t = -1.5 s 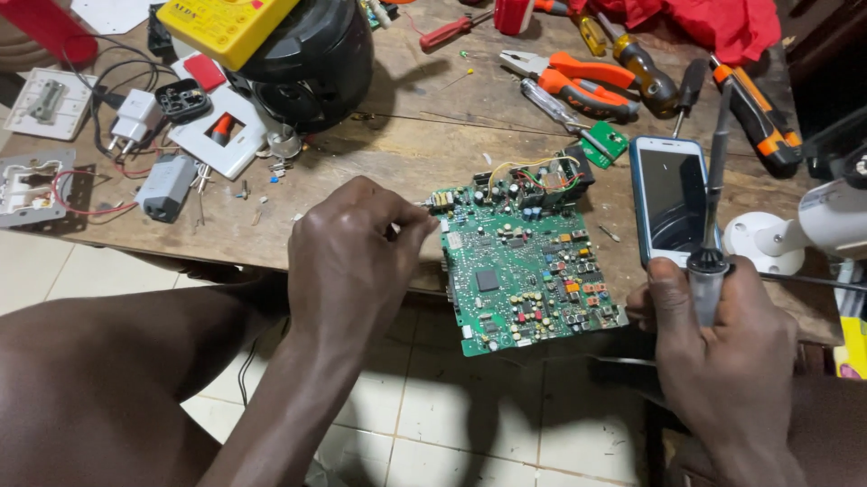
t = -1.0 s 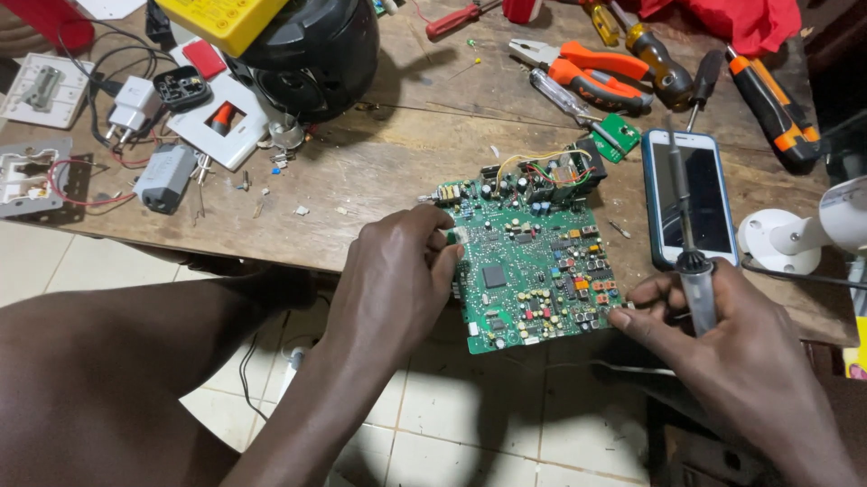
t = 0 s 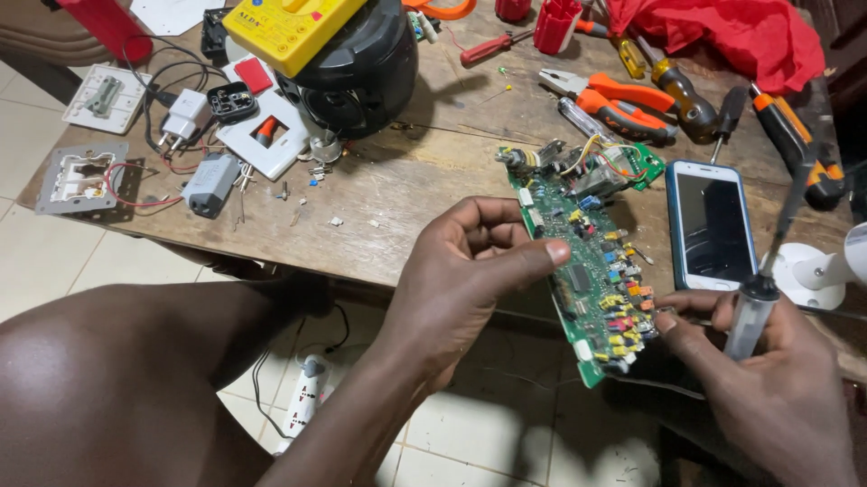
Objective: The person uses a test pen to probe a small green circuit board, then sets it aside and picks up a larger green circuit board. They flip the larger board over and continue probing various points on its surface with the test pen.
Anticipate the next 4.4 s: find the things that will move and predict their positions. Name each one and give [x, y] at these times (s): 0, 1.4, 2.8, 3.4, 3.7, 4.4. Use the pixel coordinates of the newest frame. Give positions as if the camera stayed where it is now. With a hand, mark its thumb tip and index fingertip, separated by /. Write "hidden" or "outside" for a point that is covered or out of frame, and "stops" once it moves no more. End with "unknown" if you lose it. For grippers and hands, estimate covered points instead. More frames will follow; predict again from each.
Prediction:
large green circuit board: [585, 264] [599, 256] [404, 188] [486, 251] [473, 264] [381, 172]
test pen with clear light-up handle: [767, 268] [753, 307] [618, 289] [699, 255] [668, 254] [628, 258]
left hand: [562, 250]/[531, 218] [487, 197]/[425, 188] [353, 124]/[354, 140] [392, 178]/[420, 187] [389, 214]/[401, 226] [335, 174]/[297, 173]
right hand: [664, 315]/[717, 333] [687, 352]/[669, 338] [609, 334]/[610, 334] [632, 316]/[641, 302] [616, 316]/[622, 304] [594, 321]/[596, 308]

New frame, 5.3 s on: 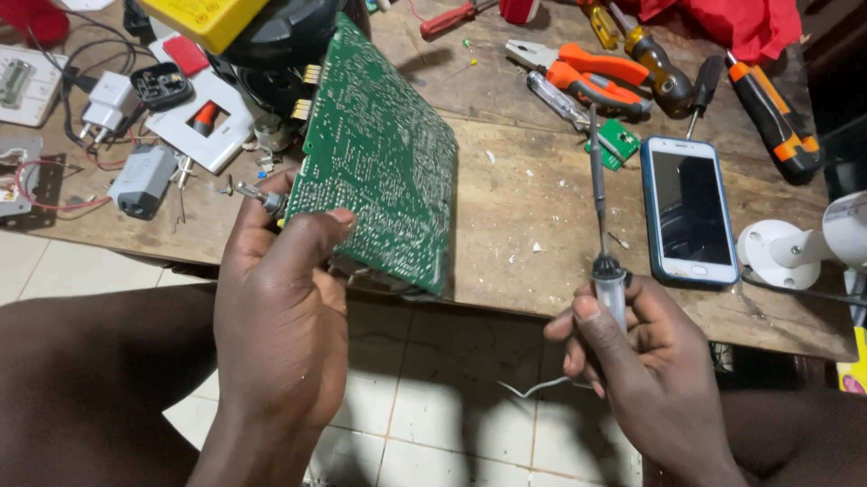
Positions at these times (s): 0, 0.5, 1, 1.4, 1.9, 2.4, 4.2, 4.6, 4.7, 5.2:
large green circuit board: [379, 169] [342, 169] [366, 146] [367, 161] [381, 158] [381, 158] [381, 158] [381, 158] [381, 158] [417, 140]
test pen with clear light-up handle: [604, 243] [589, 252] [593, 254] [594, 248] [608, 238] [633, 217] [579, 165] [589, 172] [584, 186] [593, 184]
left hand: [338, 218]/[307, 174] [283, 208]/[257, 165] [301, 195]/[261, 183] [284, 176]/[299, 151] [230, 180]/[206, 161] [174, 295]/[158, 289] unknown
right hand: [583, 304]/[580, 311] [571, 309]/[570, 314] [576, 313]/[573, 312] [576, 310]/[577, 315] [586, 301]/[589, 308] [605, 277]/[603, 294] [555, 211]/[547, 235] [566, 223]/[567, 243] [563, 233]/[569, 248] [570, 238]/[573, 250]

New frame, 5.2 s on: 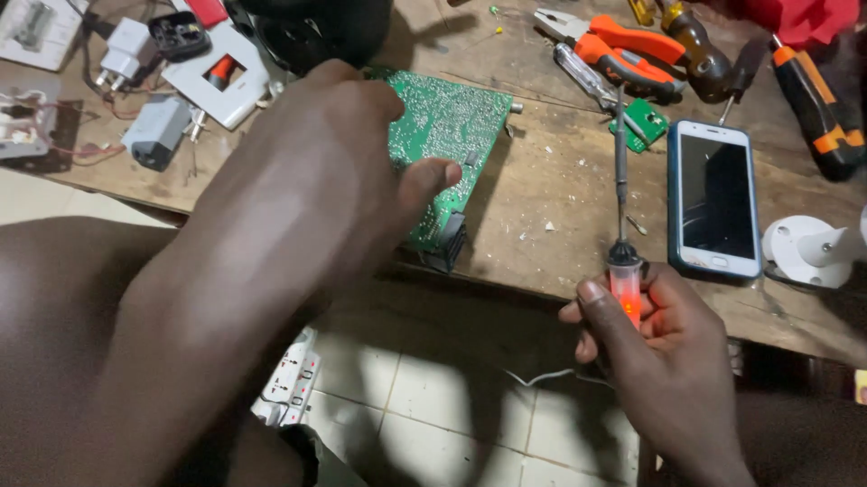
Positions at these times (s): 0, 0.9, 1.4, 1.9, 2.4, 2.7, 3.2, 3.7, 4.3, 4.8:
large green circuit board: [433, 152] [443, 181] [470, 164] [461, 145] [469, 141] [479, 144] [491, 150] [496, 149] [509, 150] [517, 145]
test pen with clear light-up handle: [622, 230] [615, 244] [588, 248] [567, 256] [526, 255] [521, 244] [526, 244] [530, 244] [550, 250] [555, 250]
left hand: [445, 166]/[389, 138] [428, 165]/[357, 76] [451, 90]/[455, 52] [452, 90]/[462, 59] [444, 70]/[464, 95] [450, 76]/[472, 100] [464, 85]/[483, 112] [468, 83]/[485, 115] [479, 94]/[499, 121] [484, 96]/[501, 122]
right hand: [591, 287]/[592, 299] [581, 296]/[566, 314] [560, 303]/[542, 313] [573, 307]/[540, 294] [529, 304]/[515, 307] [525, 296]/[513, 296] [529, 297]/[522, 289] [529, 300]/[536, 266] [548, 293]/[568, 262] [555, 292]/[572, 262]

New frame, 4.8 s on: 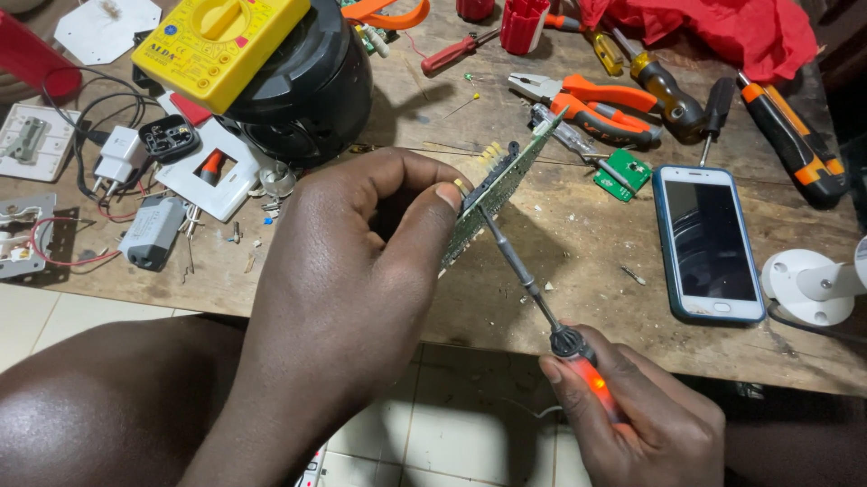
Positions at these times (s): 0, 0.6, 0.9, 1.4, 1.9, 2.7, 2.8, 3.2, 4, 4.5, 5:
large green circuit board: [499, 193] [495, 191] [496, 191] [509, 183] [515, 177] [517, 180] [516, 180] [516, 180] [472, 218] [463, 211] [465, 180]
test pen with clear light-up handle: [549, 315] [545, 317] [541, 316] [545, 320] [561, 323] [560, 327] [564, 325] [566, 324] [530, 338] [517, 335] [536, 331]
left hand: [451, 190]/[474, 209] [443, 185]/[466, 203] [447, 186]/[469, 197] [454, 201]/[483, 208] [462, 209]/[492, 222] [469, 206]/[484, 199] [469, 206]/[484, 192] [467, 207]/[486, 187] [447, 229]/[447, 172] [371, 270]/[402, 246] [386, 204]/[404, 183]
right hand: [554, 361]/[568, 328] [551, 367]/[568, 332] [546, 371]/[564, 331] [550, 370]/[565, 333] [573, 365]/[586, 340] [565, 373]/[582, 346] [571, 367]/[589, 343] [575, 363]/[590, 341] [535, 397]/[535, 386] [526, 390]/[529, 414] [539, 389]/[540, 419]

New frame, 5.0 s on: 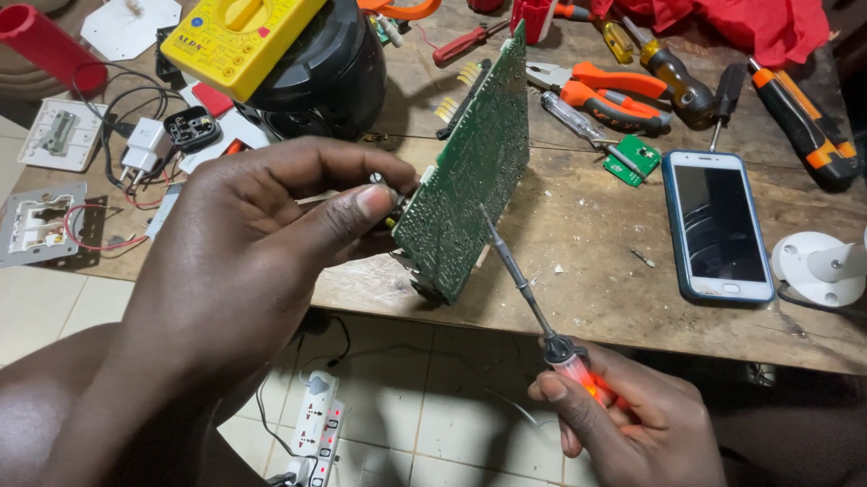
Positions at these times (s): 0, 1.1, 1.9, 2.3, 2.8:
test pen with clear light-up handle: [543, 322] [529, 328] [521, 331] stops
left hand: [393, 194]/[411, 173] [375, 176]/[394, 162] [401, 192]/[407, 186] [411, 220]/[422, 196] [406, 209]/[421, 199]
right hand: [546, 380]/[547, 410] [535, 387]/[533, 378] [531, 387]/[532, 390] [528, 388]/[531, 397] [529, 384]/[532, 401]

